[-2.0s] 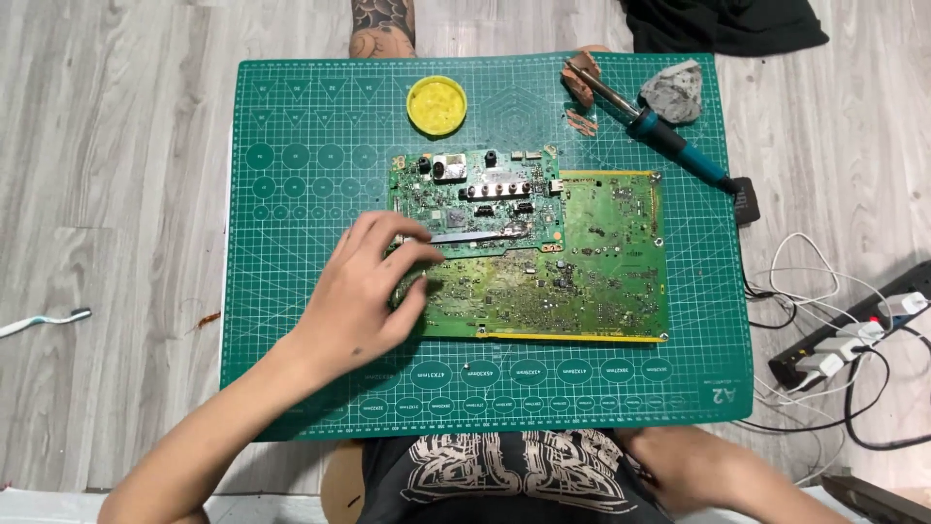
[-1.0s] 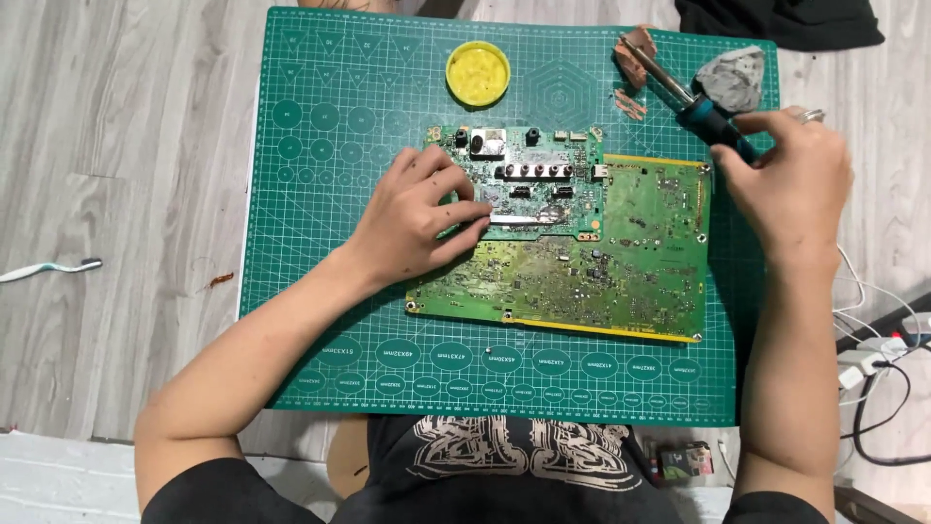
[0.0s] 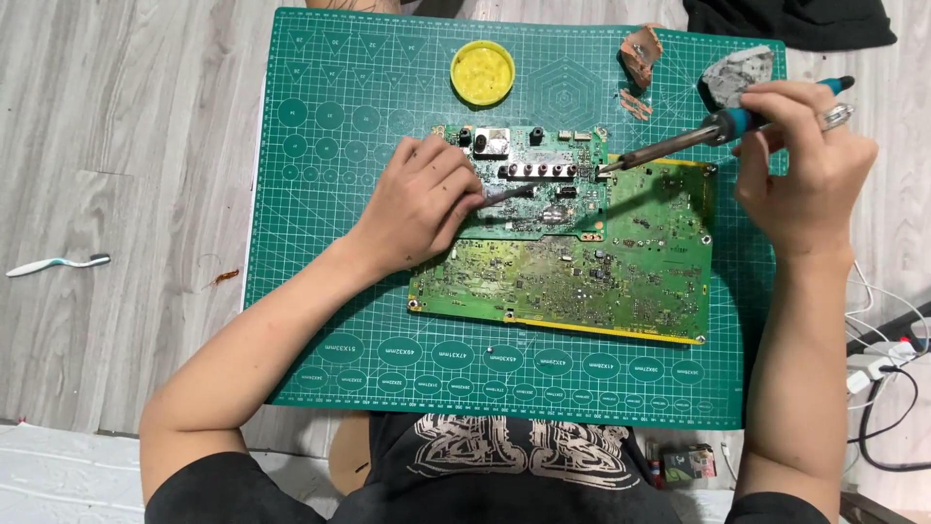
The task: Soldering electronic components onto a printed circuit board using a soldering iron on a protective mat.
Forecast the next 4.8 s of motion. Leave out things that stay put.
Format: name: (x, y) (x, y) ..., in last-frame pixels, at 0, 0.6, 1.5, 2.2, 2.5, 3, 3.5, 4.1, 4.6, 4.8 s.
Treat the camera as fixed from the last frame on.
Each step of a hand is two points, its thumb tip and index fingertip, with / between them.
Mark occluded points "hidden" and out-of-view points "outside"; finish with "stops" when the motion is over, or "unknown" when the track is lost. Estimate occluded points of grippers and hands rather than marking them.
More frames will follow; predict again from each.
teal soldering iron: (732, 124) (696, 167) (759, 124) (714, 138) (731, 115) (756, 159) (748, 174) (740, 181) (741, 202) (742, 206)
metal tweezers: (495, 198) (474, 166) (467, 161) (471, 174) (481, 176) (486, 189) (495, 188) (488, 193) (498, 204) (496, 209)
left hand: (484, 194)/(473, 192) (463, 168)/(456, 167) (456, 166)/(448, 164) (467, 177)/(456, 174) (472, 180)/(462, 175) (481, 192)/(474, 187) (485, 191)/(479, 183) (483, 194)/(478, 192) (487, 205)/(483, 200) (488, 212)/(484, 205)
right hand: (761, 125)/(753, 94) (727, 165)/(706, 150) (788, 105)/(795, 73) (707, 146)/(711, 102) (722, 119)/(758, 116) (737, 132)/(777, 131) (715, 153)/(722, 156) (711, 154)/(728, 163) (721, 169)/(749, 196) (719, 172)/(746, 203)

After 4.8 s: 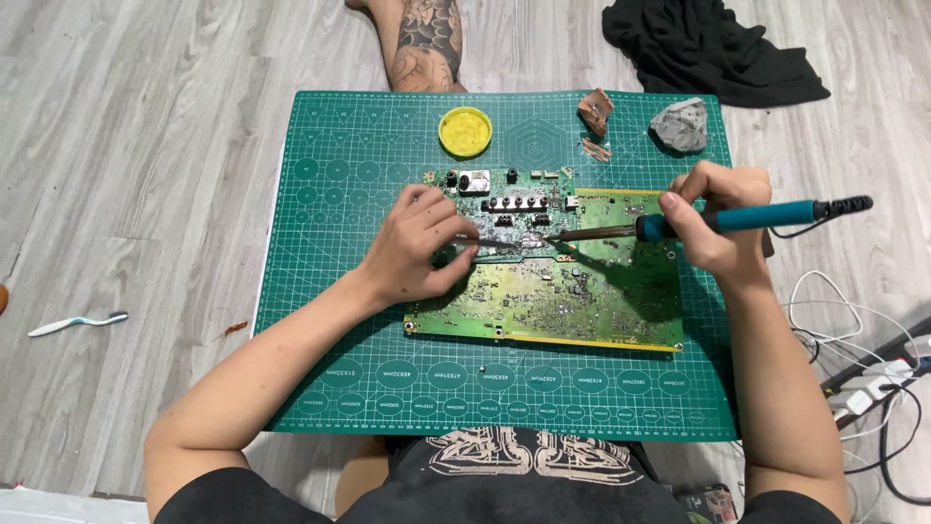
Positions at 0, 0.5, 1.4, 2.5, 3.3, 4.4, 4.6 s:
teal soldering iron: (687, 224) (675, 235) (674, 242) (675, 236) (666, 241) stops
right hand: (665, 200)/(691, 223) (655, 224)/(669, 237) (651, 233)/(663, 241) (648, 233)/(658, 240) (640, 237)/(650, 243) stops

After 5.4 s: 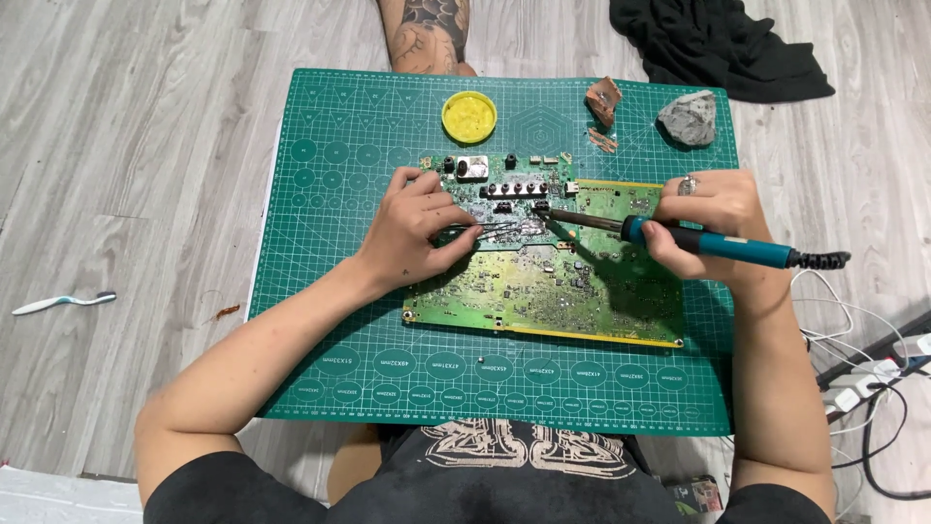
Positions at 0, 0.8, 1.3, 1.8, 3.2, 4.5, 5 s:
teal soldering iron: (673, 237) (690, 245) (704, 249) (709, 247) (695, 240) (693, 194) (688, 163)
right hand: (650, 225)/(666, 233) (669, 227)/(687, 240) (680, 235)/(700, 247) (686, 230)/(701, 245) (668, 223)/(689, 239) (675, 173)/(677, 185) (680, 181)/(697, 142)

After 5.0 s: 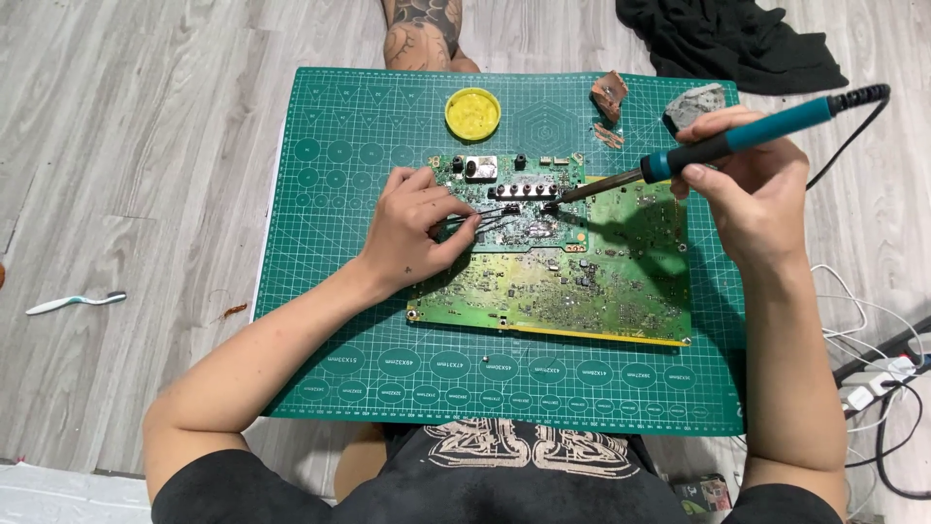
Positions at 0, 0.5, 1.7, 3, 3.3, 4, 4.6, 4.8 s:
teal soldering iron: (695, 154) (698, 187) (694, 173) (740, 148) (739, 148) (735, 149) stops
right hand: (687, 173)/(705, 132) (677, 164)/(724, 195) (673, 175)/(714, 159) (723, 147)/(762, 117) (718, 148)/(755, 117) (711, 153)/(753, 118) (713, 155)/(747, 115) (709, 152)/(745, 115)

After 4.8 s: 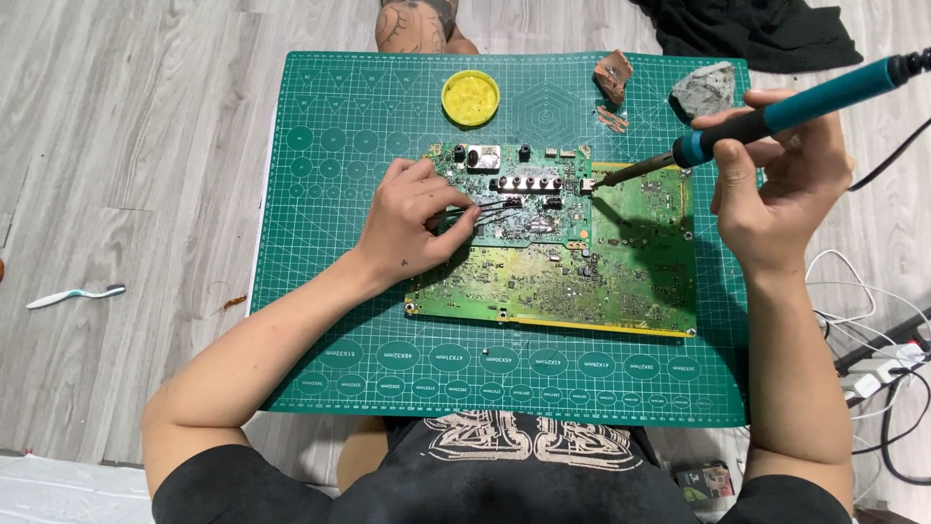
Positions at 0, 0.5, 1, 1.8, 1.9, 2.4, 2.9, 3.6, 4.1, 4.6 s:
right hand: (718, 137)/(756, 97) (700, 138)/(741, 106) (723, 138)/(767, 113) (713, 137)/(756, 101) (714, 135)/(758, 102) (713, 124)/(765, 103) (711, 120)/(761, 97) stops

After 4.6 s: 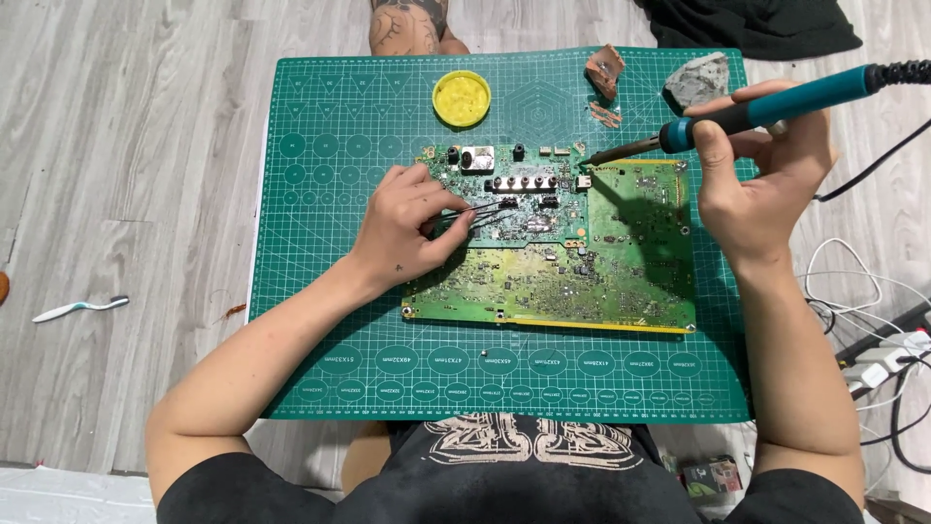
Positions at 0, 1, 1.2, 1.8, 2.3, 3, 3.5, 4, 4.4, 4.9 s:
teal soldering iron: (722, 124) (714, 130) (721, 131) (712, 134) (721, 134) (726, 170) (698, 174) (704, 184) (697, 178) (691, 187)
metal tweezers: (476, 210) (476, 210) (476, 211) (475, 219) (487, 227) (483, 209) (487, 220) (487, 225) (492, 223) (496, 230)
left hand: (468, 213)/(463, 215) (468, 214)/(463, 217) (468, 214)/(463, 216) (474, 219)/(466, 222) (479, 227)/(473, 231) (477, 213)/(477, 211) (474, 218)/(477, 216) (477, 224)/(476, 221) (483, 228)/(485, 219) (484, 231)/(493, 222)
right hand: (702, 120)/(747, 94) (692, 128)/(738, 99) (702, 127)/(747, 99) (690, 132)/(732, 102) (692, 129)/(738, 101) (719, 143)/(731, 154) (693, 136)/(692, 155) (675, 155)/(688, 166) (675, 145)/(685, 161) (667, 158)/(680, 172)

